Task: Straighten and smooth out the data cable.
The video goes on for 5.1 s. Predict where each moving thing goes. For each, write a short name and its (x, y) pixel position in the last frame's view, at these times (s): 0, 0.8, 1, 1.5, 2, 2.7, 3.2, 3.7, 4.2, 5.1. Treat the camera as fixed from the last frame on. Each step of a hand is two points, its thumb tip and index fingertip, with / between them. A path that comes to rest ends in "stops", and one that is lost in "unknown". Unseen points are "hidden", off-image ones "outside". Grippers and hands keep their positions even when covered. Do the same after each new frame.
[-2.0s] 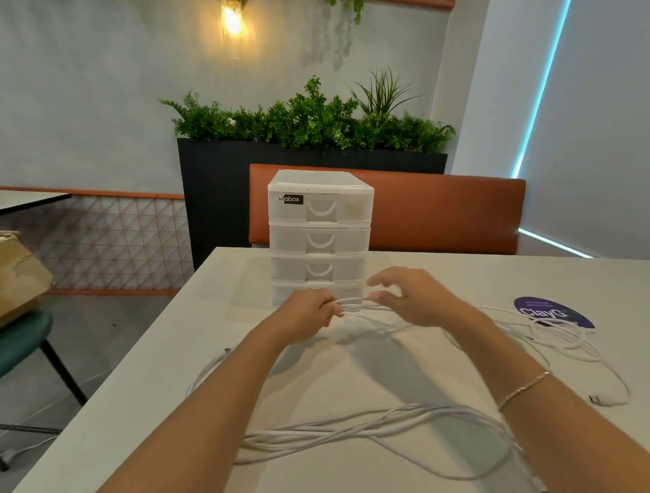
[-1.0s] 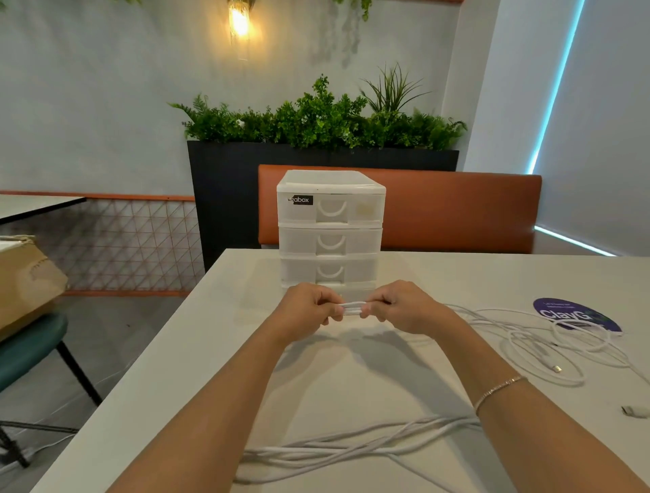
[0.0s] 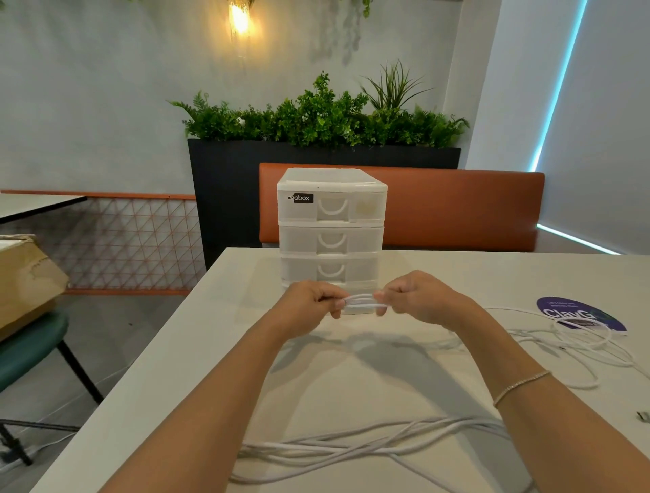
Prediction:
bundle of white data cables: (361, 301) (381, 307) (392, 310) (410, 306) (377, 312) (381, 314) (367, 312) (416, 304) (418, 300) (444, 297)
left hand: (346, 299)/(356, 308) (362, 310)/(367, 315) (364, 313)/(370, 320) (364, 310)/(368, 318) (361, 311)/(362, 322) (362, 310)/(369, 316) (337, 319)/(339, 319) (405, 307)/(411, 309) (403, 302)/(412, 298) (437, 293)/(438, 297)
right hand: (369, 287)/(375, 313) (398, 309)/(402, 321) (443, 318)/(442, 321) (534, 285)/(512, 299) (394, 311)/(389, 311) (397, 305)/(407, 325) (399, 291)/(401, 311) (432, 304)/(433, 319) (439, 292)/(443, 313) (456, 292)/(452, 309)

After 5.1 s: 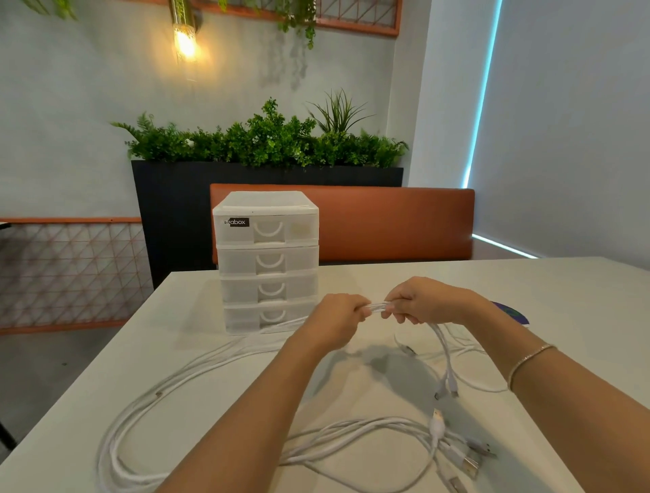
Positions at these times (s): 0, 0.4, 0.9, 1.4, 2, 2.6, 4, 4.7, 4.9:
bundle of white data cables: (375, 307) (368, 308) (376, 310) (375, 311) (418, 287) (388, 302) (386, 298) (379, 295) (383, 300)
left hand: (368, 303)/(371, 307) (352, 292)/(357, 303) (358, 303)/(364, 319) (350, 305)/(355, 316) (402, 285)/(406, 289) (368, 307)/(367, 313) (374, 296)/(383, 307) (361, 291)/(363, 306) (366, 294)/(371, 311)
right hand: (384, 301)/(382, 318) (377, 306)/(378, 328) (395, 310)/(392, 324) (439, 303)/(440, 320) (428, 275)/(428, 298) (451, 276)/(457, 295) (399, 301)/(401, 309) (501, 321)/(504, 326) (512, 338)/(509, 314)

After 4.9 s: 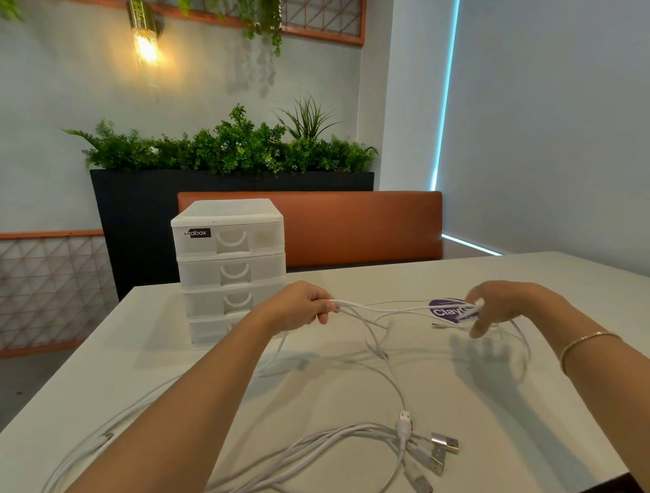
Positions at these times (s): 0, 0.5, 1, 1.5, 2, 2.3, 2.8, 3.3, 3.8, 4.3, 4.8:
bundle of white data cables: (350, 305) (349, 303) (365, 319) (400, 298) (390, 290) (395, 282) (386, 310) (460, 275) (444, 257) (427, 257) (494, 238)
left hand: (333, 299)/(338, 316) (336, 294)/(333, 315) (347, 314)/(351, 325) (398, 299)/(403, 308) (366, 294)/(370, 308) (368, 286)/(373, 297) (364, 307)/(356, 312) (466, 247)/(463, 253) (418, 264)/(415, 266) (394, 270)/(390, 274) (492, 209)/(487, 206)
right hand: (474, 335)/(471, 311) (364, 305)/(364, 321) (396, 303)/(402, 320) (394, 288)/(399, 301) (521, 269)/(527, 273) (540, 235)/(564, 232) (507, 233)/(508, 240) (457, 245)/(458, 248) (544, 233)/(542, 236) (601, 182)/(610, 196) (502, 181)/(499, 179)

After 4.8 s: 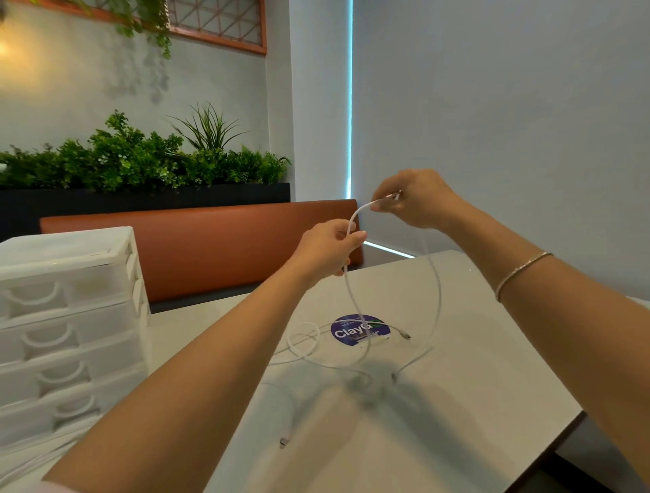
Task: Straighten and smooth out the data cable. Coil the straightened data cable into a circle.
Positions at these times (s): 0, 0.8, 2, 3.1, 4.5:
bundle of white data cables: (346, 269) (311, 280) outside outside (195, 323)
left hand: (364, 228)/(362, 224) (295, 281)/(293, 287) (242, 468)/(264, 404) outside/(218, 489) outside
right hand: (371, 198)/(370, 195) (462, 266)/(465, 269) (340, 360)/(347, 348) outside (367, 303)/(375, 301)

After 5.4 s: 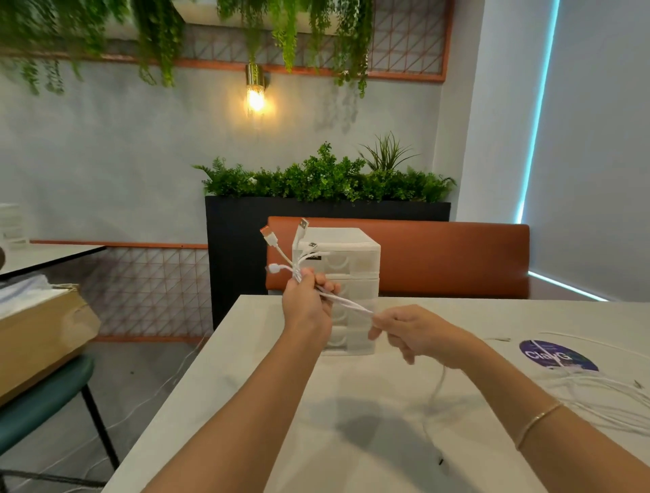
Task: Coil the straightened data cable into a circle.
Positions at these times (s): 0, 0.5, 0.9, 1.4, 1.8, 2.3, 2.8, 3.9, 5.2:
bundle of white data cables: (357, 307) (400, 279) (387, 269) (383, 265) (409, 241) (407, 240) (438, 265) (401, 226) (411, 207)
left hand: (307, 267)/(319, 267) (288, 310)/(288, 313) (381, 255)/(390, 268) (392, 277)/(390, 265) (349, 319)/(365, 328) (330, 344)/(342, 341) (392, 238)/(404, 261) (299, 195)/(313, 207) (347, 206)/(359, 220)
right hand: (366, 313)/(371, 342) (420, 248)/(445, 280) (369, 245)/(406, 260) (359, 244)/(399, 251) (382, 225)/(418, 241) (398, 228)/(423, 242) (381, 246)/(382, 255) (522, 291)/(522, 299) (473, 221)/(453, 216)

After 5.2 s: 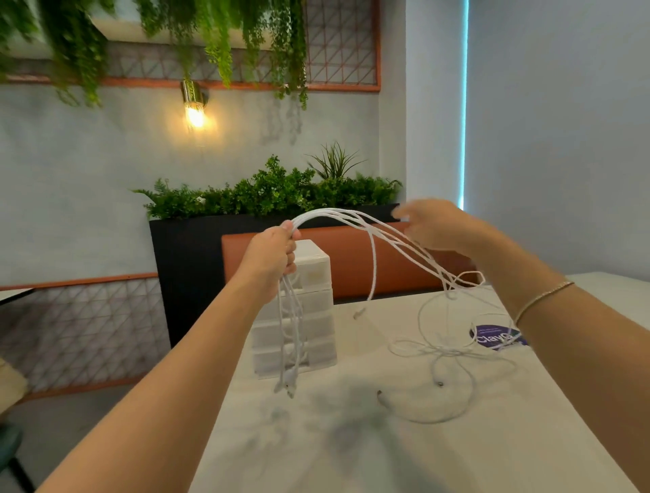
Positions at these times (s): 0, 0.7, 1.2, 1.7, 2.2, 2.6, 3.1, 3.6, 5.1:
bundle of white data cables: (350, 218) (339, 215) (368, 211) (369, 215) (341, 218) (364, 212) (367, 215) (371, 216) (353, 213)
left hand: (289, 223)/(301, 236) (314, 283)/(331, 289) (310, 332)/(317, 348) (321, 376)/(322, 373) (342, 233)/(358, 236) (320, 305)/(330, 314) (312, 335)/(319, 343) (316, 337)/(329, 345) (331, 297)/(328, 283)
right hand: (409, 224)/(392, 222) (329, 201)/(346, 218) (364, 189)/(376, 205) (361, 202)/(376, 214) (333, 207)/(346, 216) (355, 199)/(365, 210) (359, 198)/(368, 210) (363, 197)/(371, 209) (344, 198)/(354, 209)

